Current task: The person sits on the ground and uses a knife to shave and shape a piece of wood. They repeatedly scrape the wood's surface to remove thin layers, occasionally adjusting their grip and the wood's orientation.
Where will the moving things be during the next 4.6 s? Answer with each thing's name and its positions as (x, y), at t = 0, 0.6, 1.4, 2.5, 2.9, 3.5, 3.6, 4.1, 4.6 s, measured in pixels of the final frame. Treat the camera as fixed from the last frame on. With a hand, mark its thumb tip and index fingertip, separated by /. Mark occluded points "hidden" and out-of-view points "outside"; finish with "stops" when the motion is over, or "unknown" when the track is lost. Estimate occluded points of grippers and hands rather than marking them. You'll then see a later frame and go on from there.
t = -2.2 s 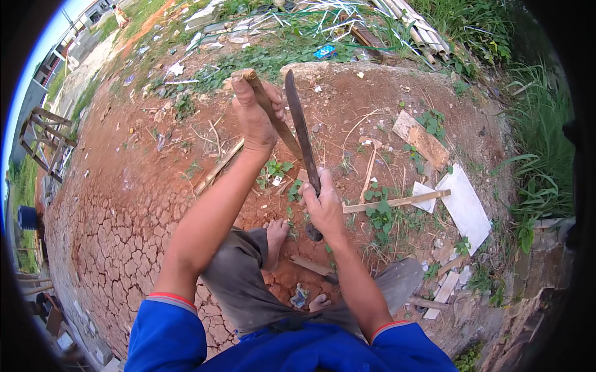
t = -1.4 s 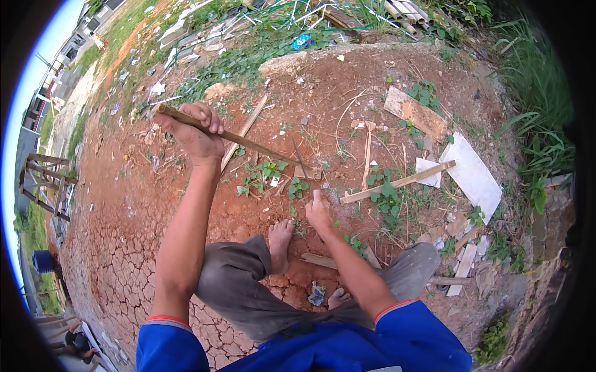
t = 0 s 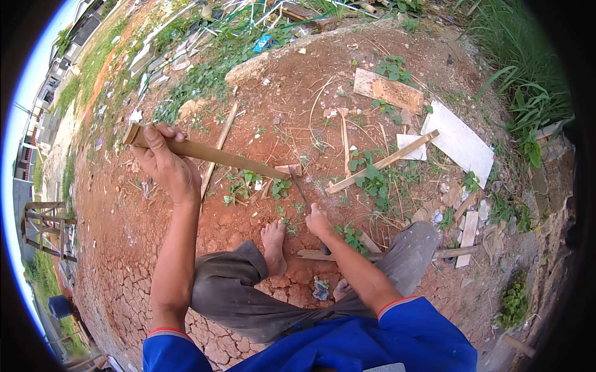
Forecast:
dark machete: (304, 197) (307, 190) (306, 180) (301, 120) (297, 163) (314, 134) (307, 149) (299, 176) (305, 171)
split bamboo strip: (222, 158) (212, 146) (218, 149) (212, 144) (212, 148) (209, 154) (208, 156) stops
left hand: (145, 130)/(152, 131) (120, 129)/(131, 128) (136, 130)/(147, 127) (143, 115)/(145, 121) (135, 123)/(139, 126) (127, 135)/(134, 141) (125, 138)/(133, 144) (125, 143)/(132, 147) (124, 143)/(128, 143)
right hand: (307, 215)/(313, 204) (310, 211)/(317, 198) (309, 209)/(317, 198) (304, 164)/(311, 155) (296, 185)/(300, 188) (307, 176)/(310, 175) (304, 179)/(309, 176) (303, 196)/(309, 193) (303, 193)/(306, 192)

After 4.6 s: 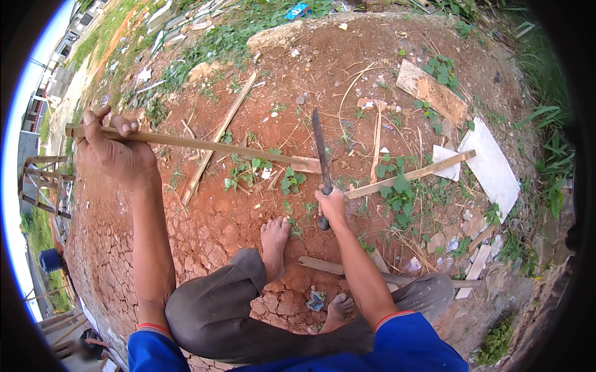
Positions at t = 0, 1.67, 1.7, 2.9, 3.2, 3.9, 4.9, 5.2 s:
dark machete: (324, 166) (312, 169) (310, 161) (315, 169) (310, 168) (313, 178) (294, 152) (303, 155)
split bamboo strip: (205, 145) (201, 133) (203, 134) (196, 141) (198, 145) (199, 157) (202, 146) (207, 150)
left hand: (87, 119)/(96, 117) (80, 117)/(118, 95) (79, 118)/(117, 96) (74, 136)/(107, 112) (77, 143)/(108, 120) (83, 157)/(105, 142) (115, 118)/(111, 112) (106, 127)/(98, 120)

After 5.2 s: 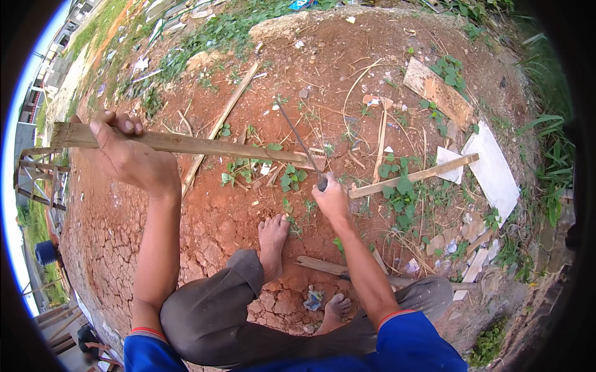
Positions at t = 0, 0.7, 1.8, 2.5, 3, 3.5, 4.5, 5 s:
dark machete: (304, 151) (304, 149) (333, 151) (283, 156) (284, 164) (308, 172) (283, 164) (301, 154)
split bamboo strip: (205, 147) (216, 135) (212, 131) (221, 135) (217, 143) (208, 140) (214, 134) (207, 141)
left hand: (92, 123)/(85, 114) (106, 108)/(96, 93) (78, 90)/(86, 59) (92, 104)/(89, 68) (84, 124)/(82, 87) (71, 140)/(99, 90) (99, 97)/(104, 91) (94, 113)/(107, 118)
right hand: (316, 187)/(325, 179) (319, 186)/(327, 176) (331, 195)/(340, 187) (306, 193)/(314, 180) (305, 203)/(311, 188) (313, 196)/(319, 184) (306, 204)/(313, 186) (308, 193)/(320, 179)

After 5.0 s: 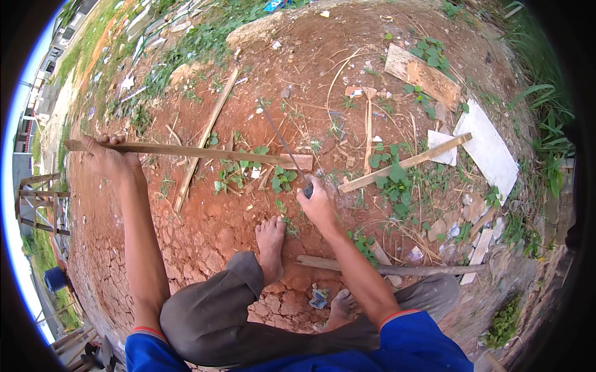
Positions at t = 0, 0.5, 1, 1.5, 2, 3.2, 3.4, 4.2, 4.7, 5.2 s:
dark machete: (289, 153) (295, 165) (303, 166) (301, 167) (292, 157) (322, 163) (322, 164) (347, 201) (277, 184) (237, 213)
split bamboo strip: (194, 152) (206, 179) (211, 182) (211, 184) (211, 186) (144, 242) stops
split bamboo strip: (205, 137) (205, 137) (205, 137) (205, 137) (205, 137) (206, 143) (201, 146) (145, 111) (161, 218) (184, 249)
left hand: (83, 138)/(95, 141) (115, 192)/(123, 188) (117, 198)/(125, 196) (120, 202)/(127, 200) (122, 207)/(130, 206) (197, 197)/(187, 191) (198, 205)/(190, 202) (155, 206)/(134, 180) (68, 205)/(70, 202) (65, 230)/(66, 216)
right hand: (300, 192)/(310, 176) (314, 196)/(323, 185) (313, 194)/(323, 182) (311, 190)/(321, 179) (313, 192)/(321, 180) (329, 189)/(332, 187) (332, 189)/(335, 185) (344, 230)/(349, 232) (300, 239)/(308, 215) (276, 255)/(285, 229)

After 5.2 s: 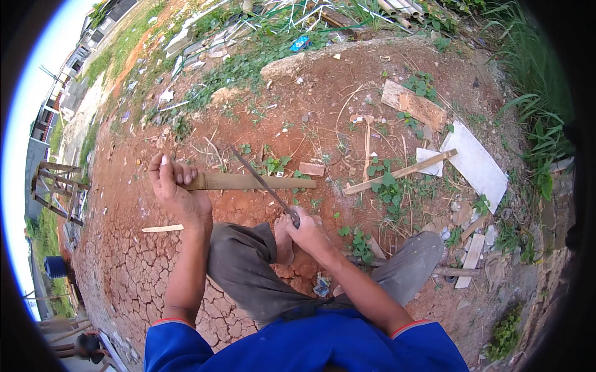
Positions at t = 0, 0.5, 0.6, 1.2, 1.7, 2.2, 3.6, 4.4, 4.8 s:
dark machete: (268, 189) (294, 189) (303, 186) (272, 185) (306, 189) (315, 193) (329, 174) (380, 65) (355, 76)
split bamboo strip: (244, 182) (253, 185) (258, 185) (257, 180) (251, 182) (237, 185) (242, 172) (326, 124) (296, 99)
left hand: (162, 158)/(164, 152) (143, 166)/(173, 175) (147, 162)/(177, 171) (143, 159)/(167, 169) (140, 164)/(158, 174) (123, 172)/(145, 183) (112, 188)/(130, 195) (225, 110)/(225, 83) (287, 90)/(283, 78)
right hand: (293, 220)/(300, 205) (308, 220)/(315, 213) (309, 216)/(315, 207) (300, 214)/(302, 205) (314, 214)/(319, 210) (327, 211)/(333, 205) (320, 180)/(322, 188) (341, 110)/(346, 99) (333, 138)/(355, 108)

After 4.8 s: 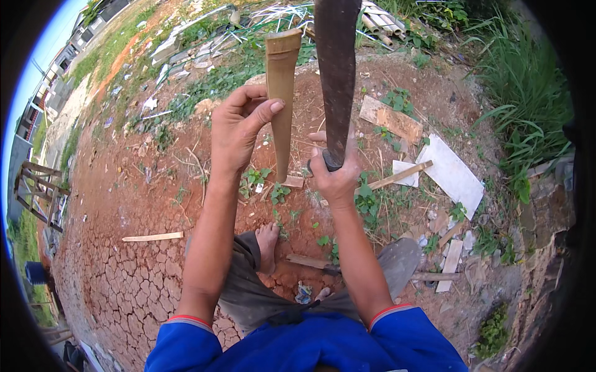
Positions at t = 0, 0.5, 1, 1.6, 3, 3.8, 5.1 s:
dark machete: (338, 93) (382, 174) (297, 168) (228, 160) (276, 184) (309, 189) (297, 165)
split bamboo strip: (281, 113) (270, 134) (259, 139) (230, 161) (221, 162) (223, 164) (286, 161)
left hand: (277, 104)/(273, 93) (256, 112)/(249, 101) (232, 92)/(217, 84) (179, 142)/(170, 133) (161, 143)/(152, 138) (158, 144)/(148, 135) (248, 172)/(259, 136)
right hand: (316, 150)/(336, 123) (360, 204)/(367, 195) (296, 198)/(307, 187) (255, 200)/(261, 189) (284, 202)/(289, 197) (308, 206)/(312, 200) (290, 176)/(291, 167)

